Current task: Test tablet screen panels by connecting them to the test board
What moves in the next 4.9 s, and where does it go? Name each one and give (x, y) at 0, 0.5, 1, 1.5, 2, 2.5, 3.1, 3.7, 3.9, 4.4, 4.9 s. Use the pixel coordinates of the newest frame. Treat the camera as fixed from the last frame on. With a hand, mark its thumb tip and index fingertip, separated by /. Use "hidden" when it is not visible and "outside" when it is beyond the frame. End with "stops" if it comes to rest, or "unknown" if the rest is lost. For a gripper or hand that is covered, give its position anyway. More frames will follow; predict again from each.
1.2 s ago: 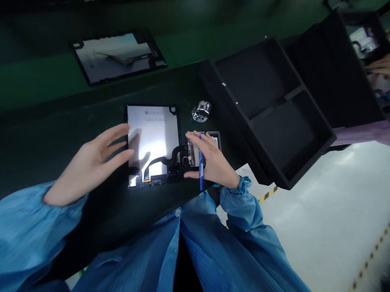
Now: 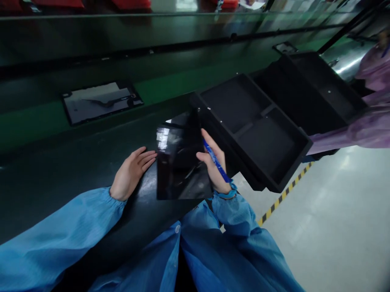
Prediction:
tablet screen panel: (182, 158) (146, 164) (146, 164) (146, 160) (147, 159) (152, 160) (155, 162) (157, 165) (158, 167) stops
blue pen: (216, 162) (213, 163) (208, 165) (181, 168) (176, 169) (196, 135) (194, 168) (207, 189) (195, 174) (186, 142) (196, 134)
clear protective film: (182, 158) (146, 163) (146, 163) (147, 159) (147, 158) (153, 158) (145, 155) (145, 171) (141, 169) (148, 158) (153, 165)
left hand: (139, 148)/(151, 147) (119, 154)/(131, 152) (120, 154)/(135, 152) (120, 152)/(134, 154) (119, 154)/(132, 152) (120, 156)/(136, 151) (125, 156)/(143, 154) (127, 155)/(145, 152) (133, 156)/(149, 156) (133, 157)/(150, 158) (130, 159)/(147, 156)
right hand: (195, 149)/(199, 127) (207, 150)/(203, 153) (202, 151)/(200, 157) (169, 162)/(178, 132) (160, 166)/(177, 135) (180, 116)/(178, 119) (172, 160)/(178, 160) (185, 173)/(190, 183) (160, 168)/(175, 177) (161, 143)/(164, 112) (179, 122)/(174, 111)

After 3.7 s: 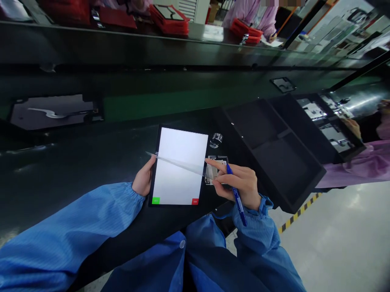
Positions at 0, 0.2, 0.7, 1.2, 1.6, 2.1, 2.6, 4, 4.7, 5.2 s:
tablet screen panel: (180, 166) (181, 169) (179, 171) (180, 172) (181, 167) (182, 165) (181, 165) (183, 170) (188, 172) (186, 172)
blue pen: (236, 194) (231, 178) (217, 150) (225, 145) (230, 165) (198, 209) (200, 171) (224, 156) (232, 159) (228, 158)
clear protective film: (179, 169) (182, 166) (181, 159) (180, 166) (182, 165) (182, 164) (181, 164) (198, 158) (196, 171) (188, 171)
left hand: (157, 153)/(170, 153) (162, 155)/(173, 157) (160, 156)/(173, 159) (158, 157)/(171, 157) (156, 157)/(171, 157) (157, 155)/(174, 157) (158, 156)/(170, 157) (156, 162)/(164, 159) (163, 165)/(168, 171) (162, 161)/(169, 160)
right hand: (215, 176)/(219, 187) (200, 168)/(210, 179) (195, 147)/(201, 122) (213, 132)/(206, 122) (219, 151)/(216, 147) (179, 203)/(177, 197) (186, 163)/(183, 159) (217, 138)/(212, 146) (231, 144)/(223, 152) (216, 140)/(216, 153)

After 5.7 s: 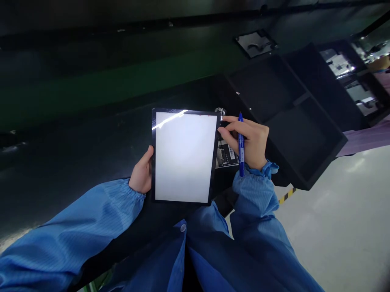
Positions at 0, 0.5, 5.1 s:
blue pen: (241, 144) (234, 139) (233, 116)
clear protective film: (185, 156) (186, 158) (150, 130)
right hand: (219, 128)/(222, 138) (220, 122)/(221, 131) (224, 96)/(211, 102)

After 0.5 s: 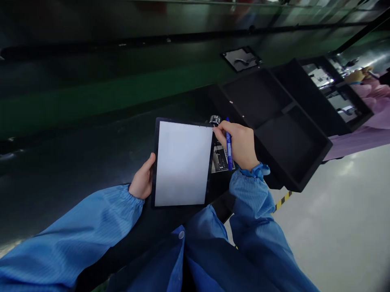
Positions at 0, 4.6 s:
blue pen: (229, 144) (227, 122)
clear protective film: (183, 162) (149, 136)
right hand: (215, 128)/(217, 136) (218, 105)/(207, 110)

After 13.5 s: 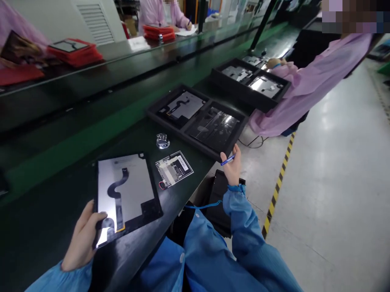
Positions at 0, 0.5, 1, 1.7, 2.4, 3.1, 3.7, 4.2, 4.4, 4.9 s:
tablet screen panel: (126, 196) (129, 190) (131, 187) (127, 188) stops
blue pen: (228, 161) (189, 199) (147, 213) (144, 181) (154, 171) (175, 186) (173, 187) (168, 187) (179, 183) (160, 196)
left hand: (112, 209)/(105, 199) (98, 204)/(100, 191) (116, 203)/(121, 184) (115, 202)/(116, 181) (123, 188)/(127, 183) (150, 190)/(153, 188) (151, 189)/(155, 188) (151, 188)/(156, 188) (142, 189)/(146, 181) (92, 208)/(95, 199)
right hand: (221, 154)/(235, 144) (173, 183)/(171, 181) (124, 210)/(136, 217) (122, 175)/(125, 177) (132, 168)/(137, 166) (163, 174)/(159, 173) (160, 178)/(158, 174) (156, 182)/(157, 173) (166, 169)/(163, 166) (153, 221)/(141, 174)

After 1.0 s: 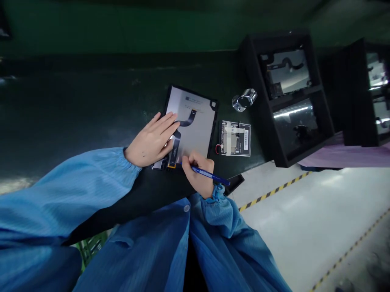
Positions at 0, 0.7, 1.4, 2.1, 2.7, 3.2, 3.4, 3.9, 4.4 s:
tablet screen panel: (186, 132) (186, 132) (186, 134) (186, 134) (186, 134) (186, 134) (186, 134) (186, 134) (207, 131)
blue pen: (209, 175) (226, 143) (251, 142) (237, 164) (235, 163) (226, 159) (249, 167) (218, 164) (264, 161)
left hand: (172, 141)/(183, 125) (172, 139)/(183, 118) (209, 138)/(208, 132) (208, 150)/(210, 149) (210, 150)/(211, 151) (210, 149)/(210, 151) (211, 148)/(214, 140) (161, 134)/(156, 123) (203, 98)/(212, 112)
right hand: (183, 155)/(193, 169) (206, 120)/(202, 122) (229, 121)/(231, 121) (231, 144)/(227, 140) (226, 146)/(227, 140) (217, 146)/(223, 138) (247, 144)/(240, 137) (198, 179)/(215, 129) (248, 159)/(254, 112)

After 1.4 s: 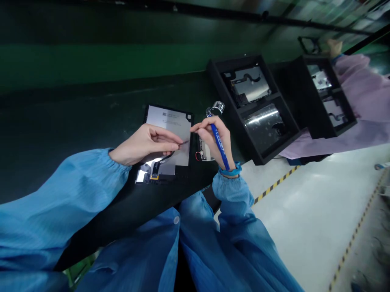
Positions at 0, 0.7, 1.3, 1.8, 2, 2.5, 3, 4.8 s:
tablet screen panel: (166, 144) (166, 144) (166, 144) (166, 144) (166, 144) (166, 144) (180, 140) (163, 148)
blue pen: (219, 145) (216, 167) (214, 166) (206, 163) (225, 168) (198, 169) (230, 160) (220, 167)
left hand: (182, 146)/(182, 141) (188, 157)/(190, 156) (190, 157)/(192, 157) (190, 156)/(191, 158) (189, 154)/(191, 147) (139, 147)/(135, 138) (167, 114)/(180, 124) (137, 132)/(138, 132)
right hand: (198, 130)/(201, 129) (208, 149)/(204, 146) (204, 151)/(204, 146) (196, 152)/(200, 145) (220, 147)/(215, 142) (182, 186)/(190, 138) (213, 160)/(216, 120) (215, 151)/(214, 158)

